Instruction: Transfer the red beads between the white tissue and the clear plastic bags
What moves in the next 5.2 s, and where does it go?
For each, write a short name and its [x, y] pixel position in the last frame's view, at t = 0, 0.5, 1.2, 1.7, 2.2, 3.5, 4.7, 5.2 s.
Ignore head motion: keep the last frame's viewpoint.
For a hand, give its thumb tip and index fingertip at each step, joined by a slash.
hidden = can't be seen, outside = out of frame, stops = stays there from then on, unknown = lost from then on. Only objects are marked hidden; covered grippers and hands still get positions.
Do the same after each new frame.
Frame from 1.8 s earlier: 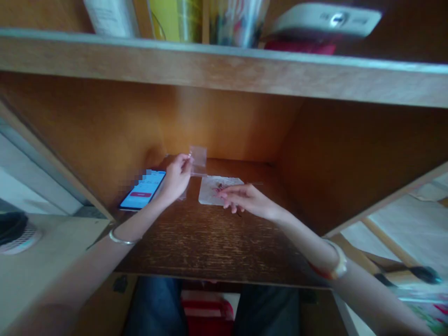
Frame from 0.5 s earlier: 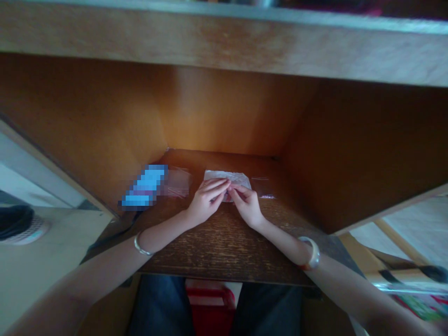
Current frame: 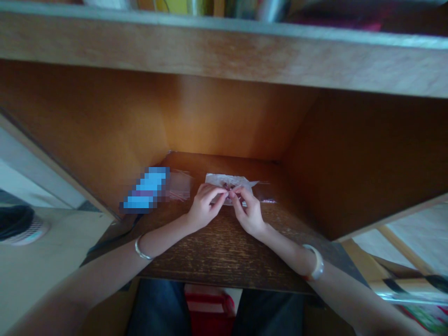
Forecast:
small clear plastic zip bag: [242, 188] [240, 186] [226, 180] [220, 179] [213, 179] [215, 188] stops
left hand: [226, 195]/[228, 194] [224, 196]/[223, 200] [227, 198]/[225, 203] [228, 200]/[228, 202] [224, 199]/[232, 181] [224, 191]/[219, 174] stops
right hand: [232, 195]/[229, 196] [230, 197]/[228, 199] [233, 197]/[226, 198] [231, 195]/[226, 189] [229, 199]/[225, 188] [227, 197]/[224, 192] [227, 183]/[226, 182] [229, 188]/[225, 184]

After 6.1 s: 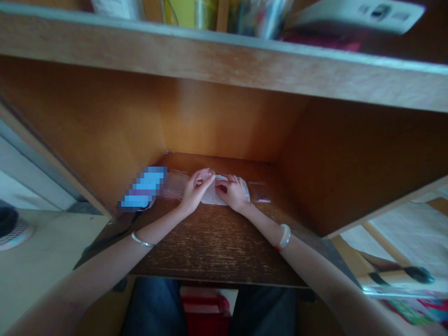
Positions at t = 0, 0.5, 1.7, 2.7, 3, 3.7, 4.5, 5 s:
left hand: [212, 176]/[210, 171] [223, 188]/[220, 176] [224, 188]/[220, 176] [220, 185]/[217, 173] [220, 186]/[217, 173] [219, 187]/[214, 171] [209, 175]/[207, 167] [209, 176]/[208, 167]
right hand: [218, 187]/[216, 187] [229, 178]/[226, 173] [224, 180]/[219, 176] [219, 189]/[219, 190] [220, 189]/[219, 191] [221, 189]/[218, 190] [216, 193]/[215, 187] [216, 190]/[213, 191]

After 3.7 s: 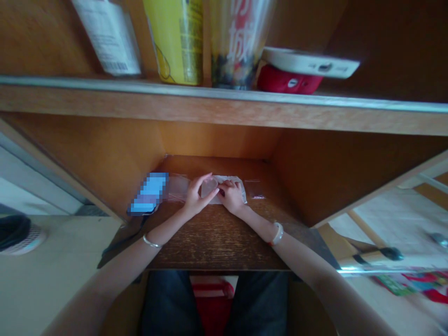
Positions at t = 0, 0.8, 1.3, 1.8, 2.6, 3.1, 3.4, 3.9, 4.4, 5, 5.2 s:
left hand: [216, 190]/[212, 175] [207, 180]/[205, 172] [207, 180]/[205, 172] [220, 191]/[216, 178] [216, 187]/[212, 176] [217, 187]/[212, 175] [214, 185]/[208, 173] [215, 185]/[207, 173] [217, 187]/[206, 172] [207, 180]/[203, 175] [204, 178]/[203, 176]
right hand: [219, 190]/[217, 191] [215, 194]/[214, 188] [214, 191]/[212, 192] [225, 180]/[219, 176] [221, 183]/[220, 186] [218, 182]/[218, 178] [218, 183]/[219, 184] [217, 182]/[216, 183] [214, 172]/[212, 172] [218, 182]/[213, 180] [218, 179]/[213, 175]

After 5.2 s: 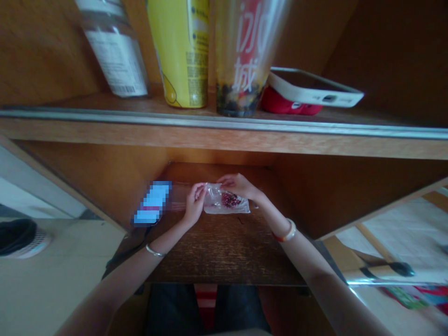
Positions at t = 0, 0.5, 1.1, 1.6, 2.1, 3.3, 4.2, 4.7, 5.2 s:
small clear plastic zip bag: [214, 195] [214, 195] [214, 196] [214, 196] [215, 197] [214, 197] [260, 199] stops
left hand: [207, 188]/[206, 186] [207, 188]/[207, 189] [206, 188]/[206, 189] [209, 190]/[209, 191] [212, 191]/[210, 191] [207, 188]/[208, 187] [255, 203]/[254, 191] [255, 203]/[254, 191] [206, 205]/[210, 199]
right hand: [221, 189]/[216, 185] [222, 188]/[220, 188] [223, 188]/[220, 189] [219, 190]/[217, 191] [217, 191]/[215, 192] [214, 190]/[212, 191] [265, 194]/[261, 187] [265, 192]/[264, 180] [246, 212]/[239, 206]

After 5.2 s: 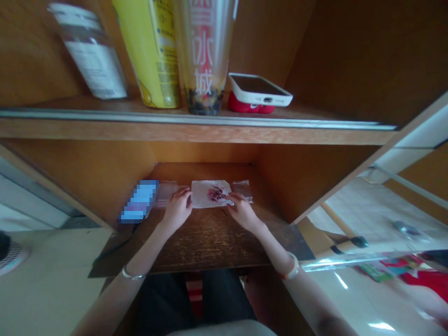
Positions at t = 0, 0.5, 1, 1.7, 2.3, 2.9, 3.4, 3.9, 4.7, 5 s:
small clear plastic zip bag: [167, 193] [179, 195] [182, 198] [202, 217] [215, 195] [209, 201] [203, 211] [201, 216] stops
left hand: [192, 200]/[196, 193] [182, 205]/[188, 205] [181, 209]/[185, 209] [195, 222]/[202, 215] [199, 222]/[202, 207] [190, 214]/[193, 213] [200, 224]/[202, 222] [196, 224]/[200, 222] [198, 224]/[199, 225] [197, 224]/[197, 228]
right hand: [230, 204]/[223, 198] [220, 208]/[213, 205] [213, 210]/[209, 210] [198, 223]/[195, 222] [219, 210]/[216, 211] [213, 211]/[210, 214] [204, 222]/[203, 222] [202, 225]/[200, 226] stops

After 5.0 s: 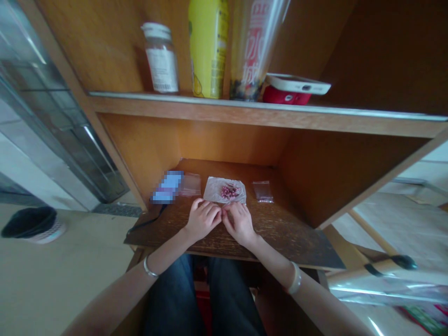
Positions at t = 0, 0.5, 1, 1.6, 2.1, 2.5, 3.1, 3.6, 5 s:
left hand: [219, 211]/[219, 215] [219, 210]/[218, 215] [219, 210]/[218, 214] [220, 211]/[218, 214] [219, 210]/[217, 215] [219, 210]/[217, 215] [216, 209]/[216, 215] [219, 211]/[218, 215] [222, 214]/[223, 198]
right hand: [224, 212]/[223, 214] [225, 212]/[223, 214] [225, 212]/[223, 215] [225, 213]/[222, 214] [224, 212]/[223, 213] [225, 212]/[223, 213] [228, 209]/[228, 211] [225, 211]/[220, 207] [224, 212]/[222, 204]

